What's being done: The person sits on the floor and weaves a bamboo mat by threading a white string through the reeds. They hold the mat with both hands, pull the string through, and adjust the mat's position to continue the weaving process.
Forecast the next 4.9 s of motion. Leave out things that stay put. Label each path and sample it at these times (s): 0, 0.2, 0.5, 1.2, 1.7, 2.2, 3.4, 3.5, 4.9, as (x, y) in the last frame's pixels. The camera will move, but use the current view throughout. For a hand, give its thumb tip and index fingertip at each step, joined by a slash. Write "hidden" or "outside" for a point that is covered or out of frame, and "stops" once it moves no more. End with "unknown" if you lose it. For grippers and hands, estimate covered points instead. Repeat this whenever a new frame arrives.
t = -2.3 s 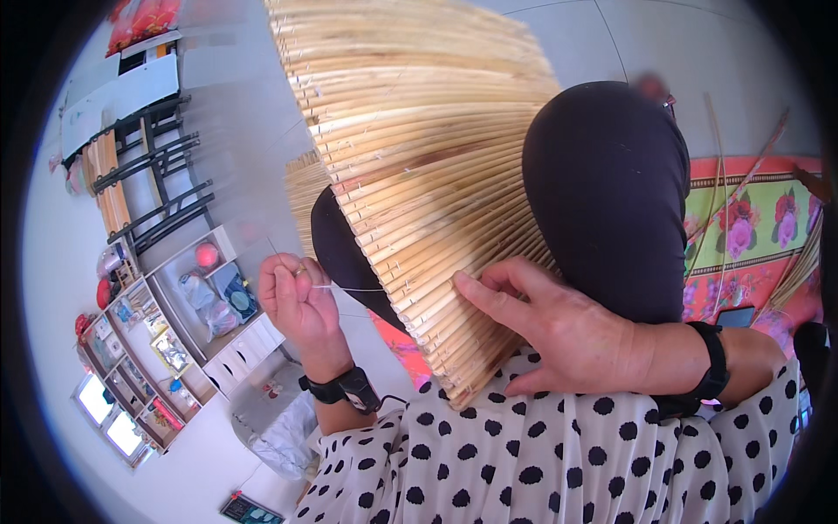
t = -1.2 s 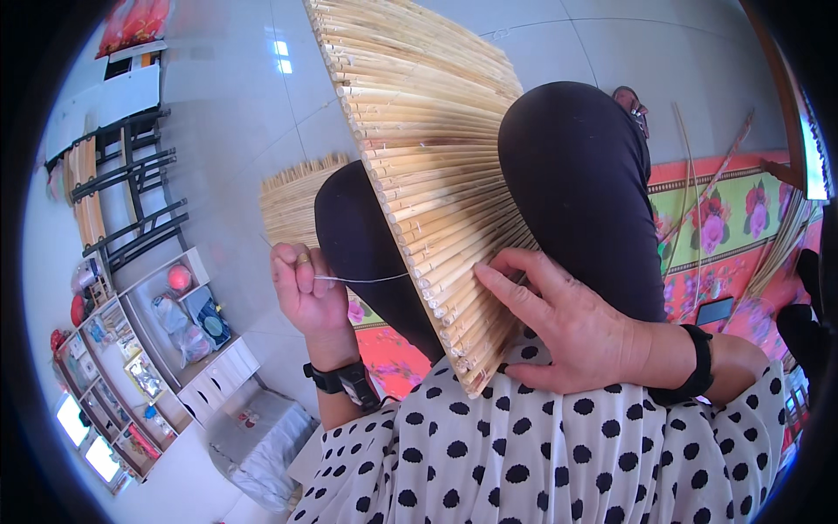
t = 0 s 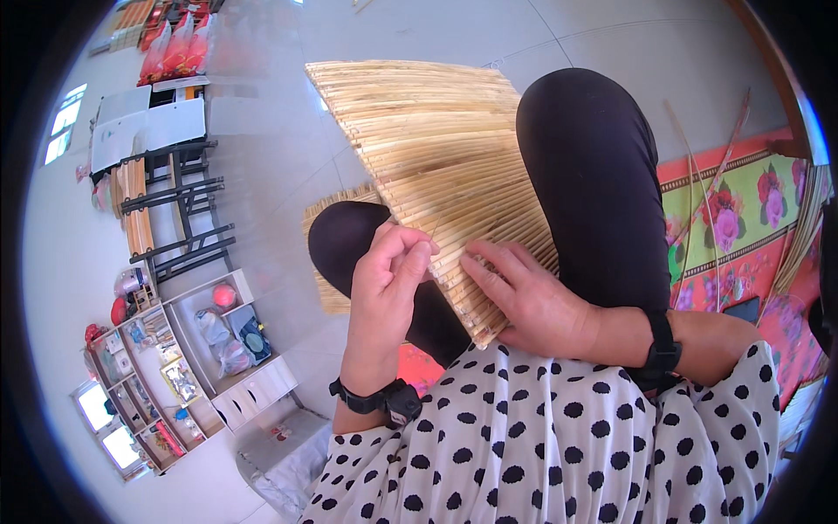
large stitched bamboo reed mat: (448, 177) (447, 181) (437, 179) (474, 140) (549, 119) (554, 91) (553, 90) (544, 93) (470, 159)
sewing needle with white string: (427, 245) (417, 253) (417, 259) (470, 198) (504, 183) (584, 125) (597, 132) (595, 139) hidden
left hand: (426, 243)/(432, 250) (415, 248)/(420, 256) (410, 254)/(417, 264) (455, 192)/(471, 202) (479, 175)/(482, 175) (562, 152)/(562, 151) (575, 155)/(573, 156) (571, 162)/(568, 161) (443, 256)/(453, 238)
right hand: (498, 326)/(468, 260) (500, 344)/(460, 286) (505, 343)/(464, 294) (550, 289)/(528, 210) (637, 246)/(645, 148) (670, 229)/(678, 143) (668, 243)/(678, 147) (655, 250)/(667, 148) (543, 305)/(508, 228)

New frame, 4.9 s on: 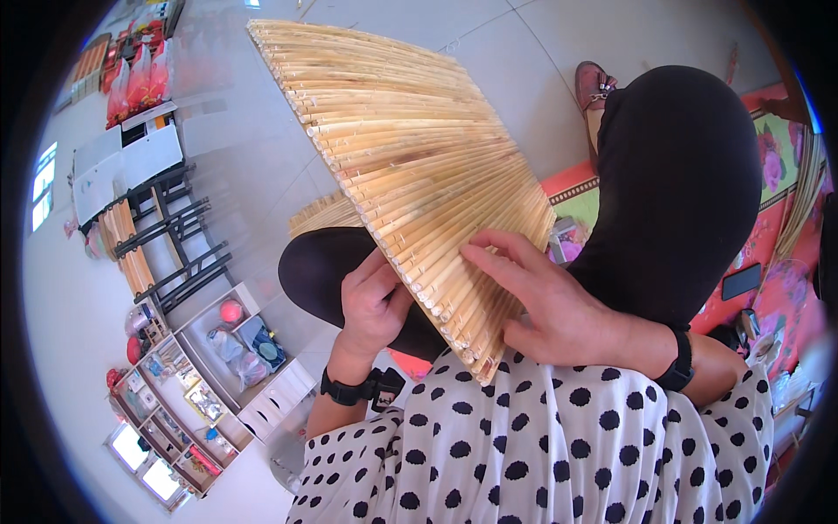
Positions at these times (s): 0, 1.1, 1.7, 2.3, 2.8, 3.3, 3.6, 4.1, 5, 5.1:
left hand: (413, 275)/(418, 258) (403, 281)/(410, 261) (400, 290)/(412, 270) (405, 286)/(410, 266) (411, 283)/(418, 263) unknown
right hand: (515, 319)/(470, 247) (510, 320)/(494, 259) (512, 328)/(482, 255) (507, 330)/(465, 255) (514, 333)/(460, 263) unknown

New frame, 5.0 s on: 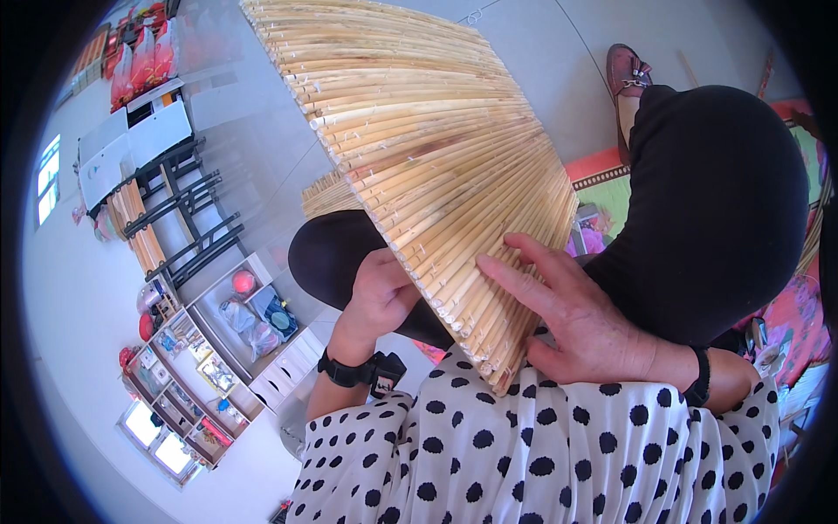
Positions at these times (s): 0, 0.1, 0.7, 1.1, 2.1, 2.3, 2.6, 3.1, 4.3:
large stitched bamboo reed mat: (432, 168) (432, 168) (433, 165) (433, 163) (449, 165) (442, 162) (411, 115) (462, 79) (216, 287)
left hand: (425, 276)/(444, 255) (431, 275)/(444, 251) (426, 271)/(440, 245) (418, 270)/(430, 240) (481, 269)/(420, 190) (456, 238)/(419, 169) (388, 149)/(367, 119) (475, 252)/(383, 139) (248, 410)/(226, 430)
right hand: (537, 334)/(481, 262) (538, 334)/(482, 261) (539, 334)/(482, 260) (537, 336)/(483, 258) (540, 309)/(491, 243) (553, 281)/(514, 213) (526, 125)/outside (491, 82)/(448, 62) (348, 317)/(242, 325)

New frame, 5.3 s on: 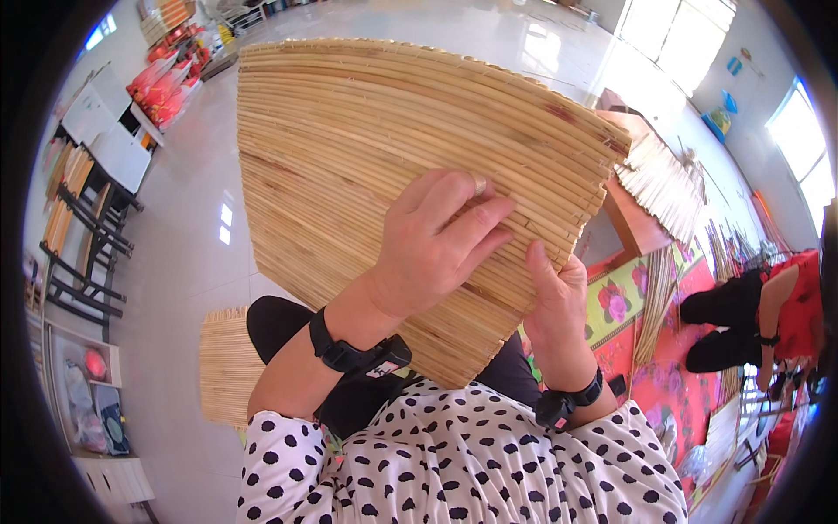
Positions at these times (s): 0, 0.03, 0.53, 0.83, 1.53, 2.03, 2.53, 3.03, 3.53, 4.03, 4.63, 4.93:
large stitched bamboo reed mat: (412, 177) (419, 175) (481, 179) (496, 180) (493, 187) (495, 182) (482, 182) (442, 234) (459, 239) (444, 243) (435, 252) (424, 252)
sewing needle with white string: (504, 210) (511, 212) (578, 244) (578, 243) (466, 110) (497, 129) (510, 201) (455, 202) (477, 211) (469, 221) (432, 198) (403, 213)
left hand: (496, 232)/(509, 202) (503, 235)/(517, 206) (560, 249)/(573, 231) (564, 245)/(569, 232) (433, 56)/(450, 65) (478, 67)/(503, 86) (505, 188)/(506, 182) (449, 199)/(451, 200) (467, 214)/(471, 214) (467, 228)/(464, 224) (430, 200)/(432, 202) (400, 215)/(398, 207)
right hand: (535, 244)/(522, 224) (541, 246)/(528, 226) (569, 259)/(559, 244) (568, 246)/(560, 235) (572, 232)/(563, 218) (566, 232)/(561, 216) (571, 231)/(560, 219) (475, 191)/(488, 205) (509, 192)/(514, 207) (498, 203)/(503, 211) (483, 217)/(491, 221) (468, 220)/(476, 225)

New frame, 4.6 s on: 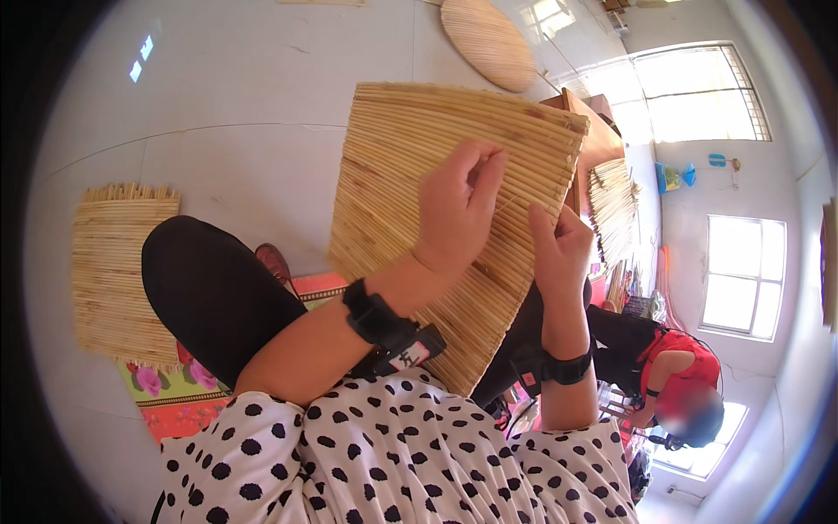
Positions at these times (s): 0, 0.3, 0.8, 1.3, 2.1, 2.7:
large stitched bamboo reed mat: (445, 207) (440, 205) (438, 198) (432, 196) (430, 193) (412, 198)
sewing needle with white string: (504, 160) (491, 177) (488, 211) (483, 209) (483, 212) (443, 205)
left hand: (501, 161)/(499, 163) (481, 175)/(489, 164) (447, 232)/(456, 223) (445, 230)/(452, 221) (451, 240)/(444, 241) (413, 227)/(400, 228)
right hand: (532, 206)/(530, 208) (524, 206)/(520, 210) (523, 205)/(517, 198) (517, 206)/(514, 193) (515, 215)/(511, 200) (472, 227)/(481, 226)

